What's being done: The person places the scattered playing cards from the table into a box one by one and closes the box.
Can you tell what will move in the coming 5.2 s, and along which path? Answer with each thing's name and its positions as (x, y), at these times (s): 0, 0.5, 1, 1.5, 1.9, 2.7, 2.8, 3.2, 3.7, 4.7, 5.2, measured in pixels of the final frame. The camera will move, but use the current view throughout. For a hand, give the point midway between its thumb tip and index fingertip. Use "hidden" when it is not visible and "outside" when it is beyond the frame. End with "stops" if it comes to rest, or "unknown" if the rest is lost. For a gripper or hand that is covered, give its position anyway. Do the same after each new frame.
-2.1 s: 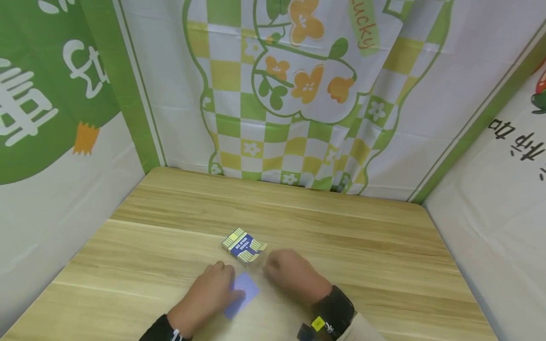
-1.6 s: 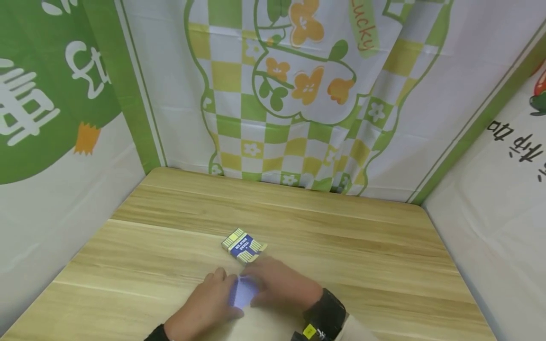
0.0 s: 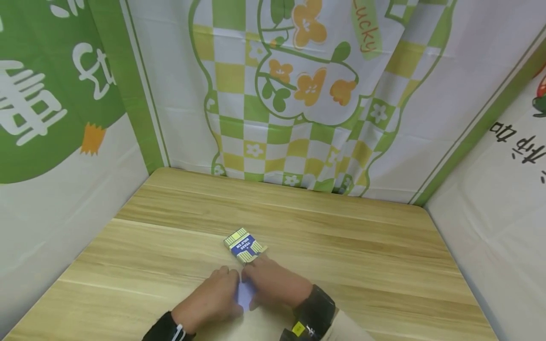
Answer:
stack of blue-backed playing cards: (244, 294) (246, 294) (252, 288) (280, 272) (279, 275) (266, 270) (266, 270) (266, 272) (266, 272) (259, 263) hidden
left hand: (232, 295) (236, 294) (232, 283) (247, 258) (243, 255) (241, 253) (242, 252) (241, 252) (241, 252) (249, 261) (248, 266)
right hand: (242, 292) (240, 292) (248, 280) (276, 262) (276, 265) (267, 259) (267, 259) (267, 260) (267, 260) (260, 253) (260, 252)

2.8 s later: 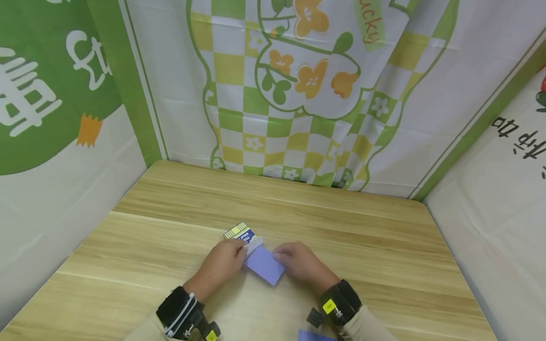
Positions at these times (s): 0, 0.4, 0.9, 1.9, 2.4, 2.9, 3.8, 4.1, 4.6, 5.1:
yellow and blue playing card box: (243, 238) (243, 238) (243, 238) (246, 242) (247, 242) (245, 241) (245, 240) (247, 243) (251, 241) (262, 237)
left hand: (241, 246) (240, 246) (240, 247) (248, 255) (247, 260) (247, 255) (240, 245) (239, 252) (242, 245) (249, 236)
right hand: (266, 254) (266, 254) (266, 254) (259, 247) (259, 246) (251, 249) (252, 245) (257, 247) (258, 247) (269, 236)

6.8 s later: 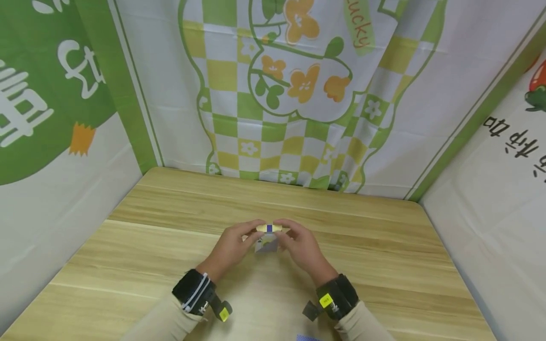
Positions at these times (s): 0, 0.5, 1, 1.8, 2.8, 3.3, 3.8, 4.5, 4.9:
yellow and blue playing card box: (268, 239) (267, 238) (269, 239) (268, 239) (268, 239) (268, 241) (268, 240) (269, 243) (270, 258)
left hand: (258, 228) (256, 226) (256, 228) (259, 228) (258, 228) (260, 229) (259, 229) (257, 230) (264, 246)
right hand: (267, 225) (270, 223) (271, 226) (268, 227) (269, 229) (267, 229) (266, 230) (267, 232) (270, 240)

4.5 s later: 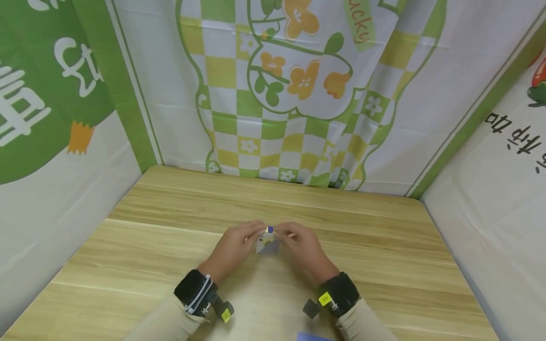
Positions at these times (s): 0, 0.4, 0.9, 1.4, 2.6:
yellow and blue playing card box: (269, 242) (270, 256) (271, 256) (269, 257) (300, 226)
left hand: (258, 228) (265, 245) (262, 254) (265, 253) (285, 230)
right hand: (267, 231) (270, 238) (262, 252) (245, 211) (301, 232)

